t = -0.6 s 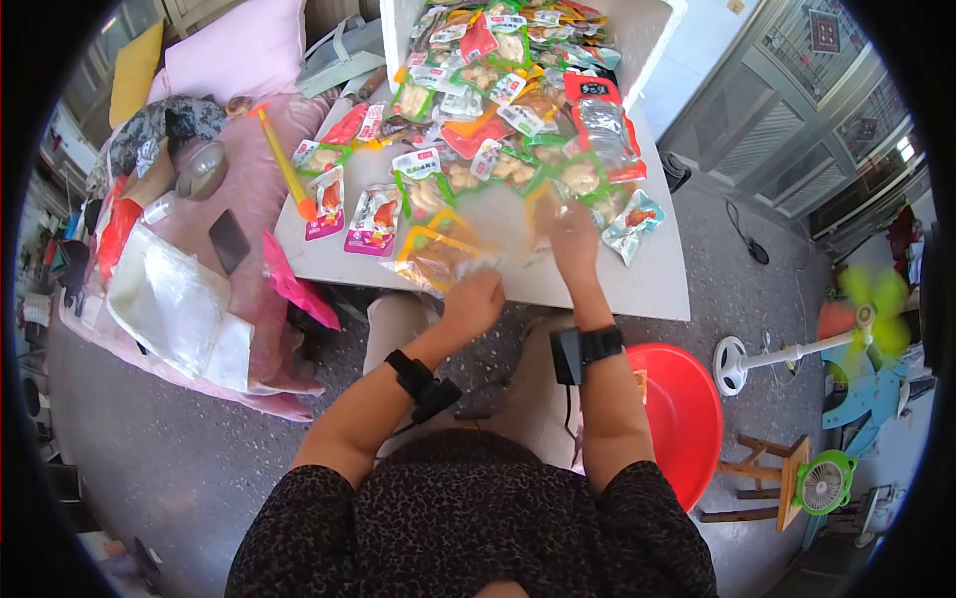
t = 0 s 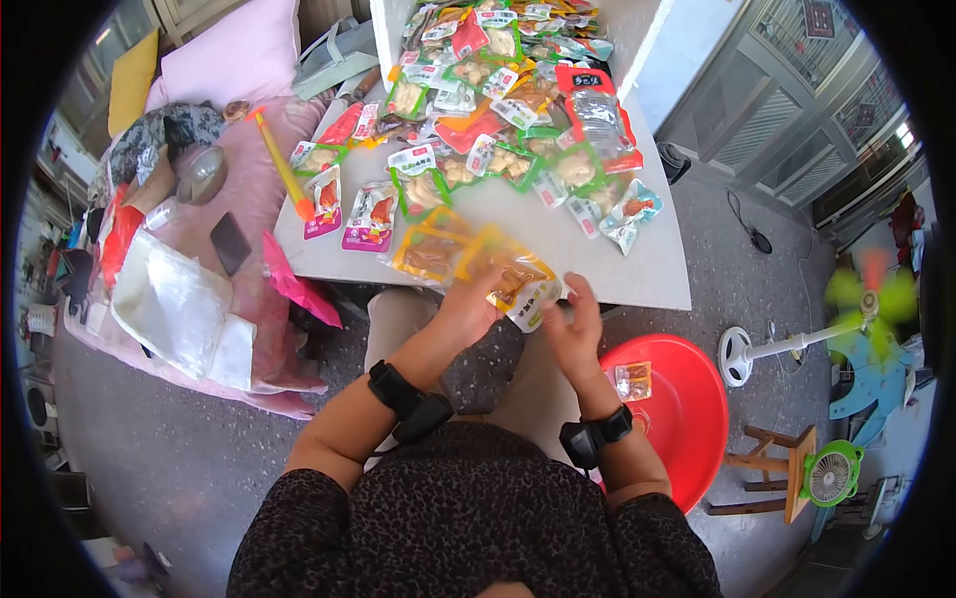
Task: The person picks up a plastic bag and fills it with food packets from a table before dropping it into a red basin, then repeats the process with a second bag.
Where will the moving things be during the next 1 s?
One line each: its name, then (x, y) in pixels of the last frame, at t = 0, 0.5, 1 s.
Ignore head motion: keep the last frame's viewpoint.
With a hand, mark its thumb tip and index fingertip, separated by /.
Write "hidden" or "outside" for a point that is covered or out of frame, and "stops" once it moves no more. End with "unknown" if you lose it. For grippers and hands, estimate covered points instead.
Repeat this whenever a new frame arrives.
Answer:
yellow-edged snack packet: (511, 280) (542, 289) (561, 294)
left hand: (499, 269)/(509, 253) (529, 314)/(528, 293) (499, 291)/(491, 280)
right hand: (555, 302)/(570, 278) (576, 301)/(572, 287) (593, 302)/(590, 290)

